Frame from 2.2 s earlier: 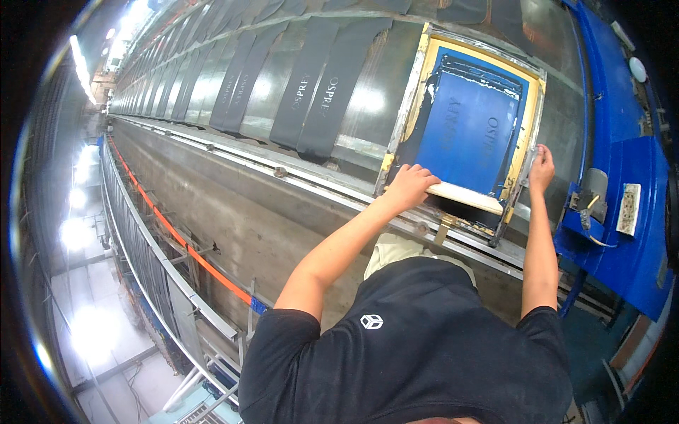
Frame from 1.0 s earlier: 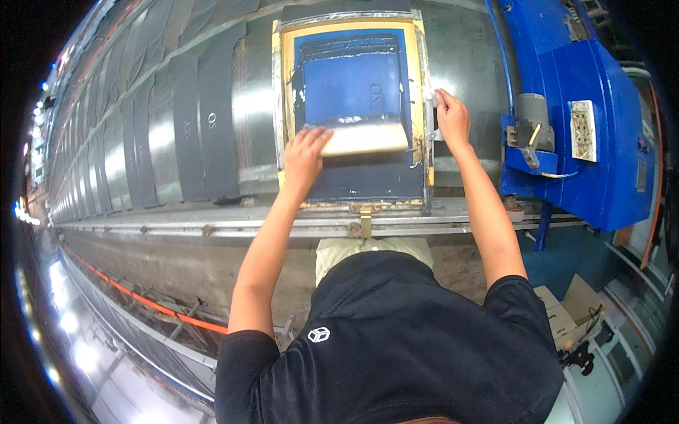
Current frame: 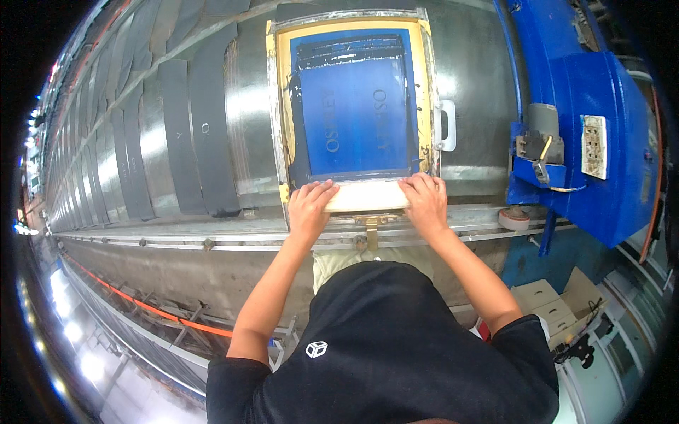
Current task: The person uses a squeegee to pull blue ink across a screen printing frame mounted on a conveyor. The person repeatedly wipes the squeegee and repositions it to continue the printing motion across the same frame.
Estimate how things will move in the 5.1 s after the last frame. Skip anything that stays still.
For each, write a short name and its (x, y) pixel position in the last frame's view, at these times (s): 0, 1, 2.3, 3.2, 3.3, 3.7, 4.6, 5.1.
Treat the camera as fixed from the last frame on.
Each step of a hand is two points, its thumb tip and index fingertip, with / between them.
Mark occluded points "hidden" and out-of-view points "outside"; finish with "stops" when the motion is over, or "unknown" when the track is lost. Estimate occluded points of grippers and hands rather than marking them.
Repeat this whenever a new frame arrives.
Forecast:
pale wooden squeegee: (367, 196) (365, 182) (363, 103) (360, 39) (361, 57) (365, 197) (360, 87) (365, 198)
left hand: (319, 202)/(337, 184) (321, 188)/(335, 171) (313, 111)/(327, 98) (318, 51)/(323, 39) (319, 66)/(327, 54) (320, 202)/(335, 186) (318, 95)/(327, 82) (322, 206)/(334, 191)
right hand: (409, 196)/(402, 179) (410, 179)/(402, 166) (406, 105)/(396, 90) (394, 45)/(395, 34) (399, 63)/(397, 50) (411, 197)/(401, 181) (401, 92)/(397, 77) (431, 148)/(442, 128)

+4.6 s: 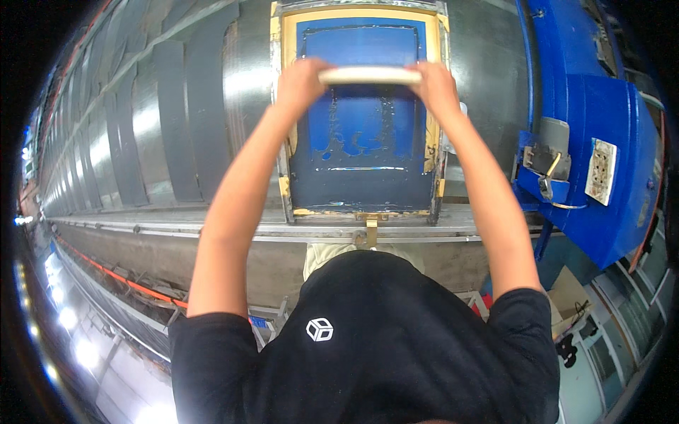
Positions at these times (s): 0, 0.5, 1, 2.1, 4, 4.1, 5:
screen printing frame with blue mesh: (363, 109) (363, 109) (361, 108) (304, 112) stops
pale wooden squeegee: (368, 76) (366, 191) (370, 196) (308, 181) (299, 80) (299, 131) (303, 40)
left hand: (322, 82)/(333, 69) (321, 197)/(335, 183) (330, 202)/(341, 184) (272, 194)/(278, 175) (256, 89)/(271, 73) (253, 137)/(270, 121) (264, 55)/(272, 41)
right hand: (410, 85)/(408, 69) (437, 146)/(450, 126) (471, 76)/(469, 74) (388, 85)/(385, 79) (342, 84)/(341, 76) (340, 133)/(337, 128) (344, 49)/(344, 37)

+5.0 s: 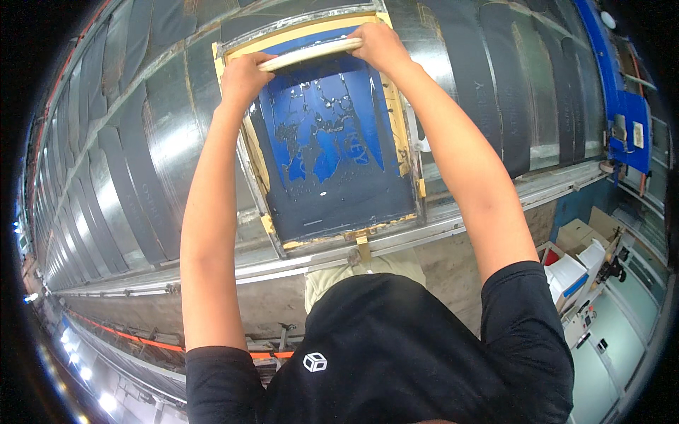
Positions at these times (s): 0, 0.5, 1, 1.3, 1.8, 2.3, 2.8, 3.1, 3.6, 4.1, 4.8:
screen printing frame with blue mesh: (324, 129) (324, 129) (324, 129) (324, 129) (324, 129) (324, 129) (324, 129) (324, 129) (324, 122) (206, 165) (150, 192)
pale wooden squeegee: (310, 53) (347, 208) (312, 50) (325, 82) (353, 218) (336, 179) (321, 79) (345, 189) (355, 201) (244, 222) (177, 243)
left hand: (270, 77)/(275, 60) (303, 223)/(313, 205) (273, 74)/(276, 60) (284, 108)/(289, 92) (310, 233)/(318, 218) (305, 192)/(306, 175) (278, 98)/(286, 81) (297, 202)/(312, 187) (316, 214)/(324, 201) (228, 242)/(222, 229) (168, 258)/(163, 247)
right hand: (355, 56)/(351, 44) (391, 202)/(382, 190) (355, 53)/(354, 42) (370, 85)/(362, 71) (393, 214)/(385, 201) (371, 177)/(378, 164) (366, 78)/(359, 63) (387, 189)/(378, 170) (414, 77)/(415, 69) (274, 104)/(278, 98) (201, 142)/(201, 132)

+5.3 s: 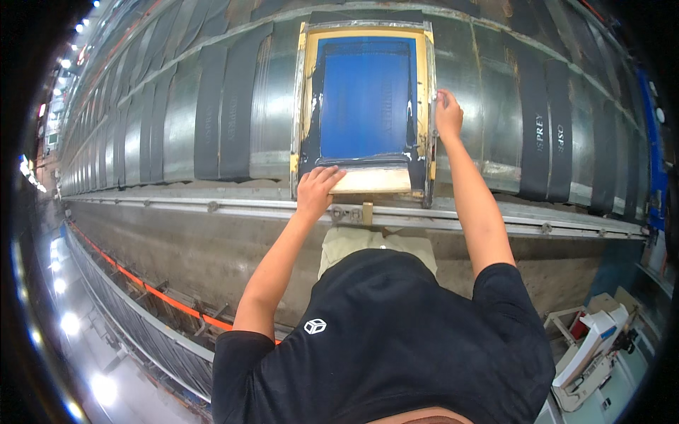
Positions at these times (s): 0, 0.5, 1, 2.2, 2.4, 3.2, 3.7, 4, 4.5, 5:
screen printing frame with blue mesh: (365, 109) (363, 107) (363, 107) (363, 107) (363, 107) (363, 107) (363, 107) (364, 108) (248, 116) (222, 124)
pale wooden squeegee: (367, 180) (371, 67) (367, 145) (367, 160) (365, 167) (372, 72) (366, 172) (373, 173) (258, 173) (227, 181)
left hand: (327, 187)/(344, 169) (331, 73)/(345, 63) (330, 147)/(343, 135) (328, 161)/(342, 152) (326, 168)/(339, 156) (337, 77)/(347, 69) (326, 182)/(339, 166) (334, 184)/(347, 165) (236, 189)/(239, 170) (205, 193)/(211, 178)
right hand: (440, 95)/(439, 91) (407, 72)/(412, 54) (406, 151)/(399, 135) (404, 167)/(399, 151) (403, 170)/(397, 154) (403, 79)/(403, 70) (406, 158)/(410, 142) (444, 88)/(446, 85) (317, 88)/(321, 87) (280, 96)/(284, 94)

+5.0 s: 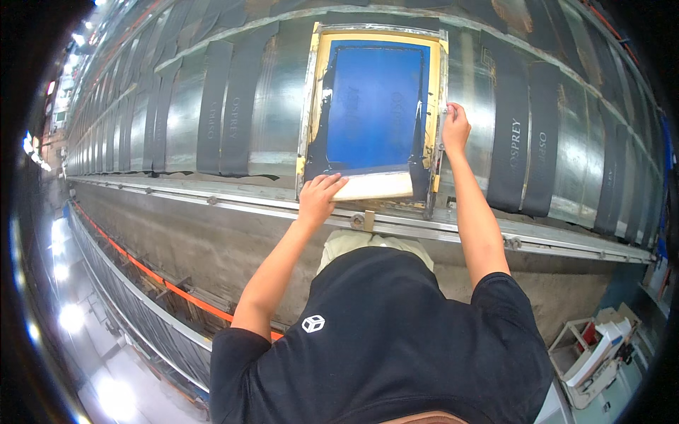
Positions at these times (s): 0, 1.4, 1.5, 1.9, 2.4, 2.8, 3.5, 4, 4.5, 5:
screen printing frame with blue mesh: (375, 114) (374, 112) (374, 112) (374, 112) (374, 112) (374, 112) (374, 112) (374, 112) (368, 115) (238, 116)
pale wooden squeegee: (369, 187) (374, 160) (372, 176) (386, 78) (381, 119) (372, 170) (386, 62) (370, 183) (371, 183) (243, 167)
left hand: (330, 196)/(346, 178) (339, 157)/(352, 147) (336, 173)/(349, 162) (347, 83)/(361, 73) (342, 118)/(355, 111) (332, 168)/(346, 157) (351, 67)/(361, 58) (332, 180)/(346, 170) (333, 188)/(345, 171) (225, 180)/(228, 165)
right hand: (451, 106)/(450, 104) (412, 166)/(406, 152) (410, 182)/(404, 165) (420, 88)/(418, 77) (415, 128)/(414, 115) (411, 177)/(405, 159) (412, 69)/(415, 63) (402, 188)/(404, 171) (455, 94)/(457, 94) (300, 92)/(304, 89)

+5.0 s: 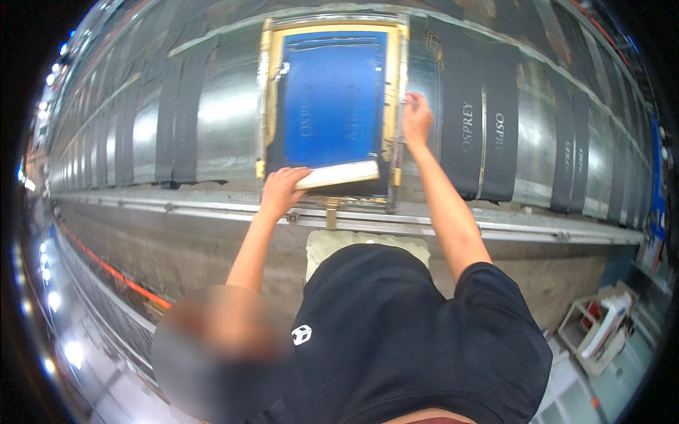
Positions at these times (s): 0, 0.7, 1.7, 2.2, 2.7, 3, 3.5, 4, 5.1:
screen printing frame with blue mesh: (332, 111) (318, 118) (320, 112) (320, 112) (320, 112) (320, 112) (320, 112) (320, 112) (273, 111)
pale wooden squeegee: (335, 175) (314, 202) (324, 112) (321, 133) (326, 81) (314, 166) (320, 73) (325, 94) (278, 175)
left hand: (307, 190)/(314, 172) (276, 206)/(293, 189) (289, 116)/(302, 105) (281, 135)/(296, 123) (293, 85)/(302, 76) (273, 169)/(288, 157) (284, 81)/(294, 70) (288, 97)/(298, 89) (248, 189)/(254, 170)
right hand: (414, 96)/(413, 94) (395, 96)/(395, 95) (362, 116)/(356, 104) (363, 139)/(354, 122) (358, 86)/(359, 80) (348, 164)/(346, 159) (355, 76)/(355, 69) (356, 102)/(356, 91) (350, 79)/(353, 77)

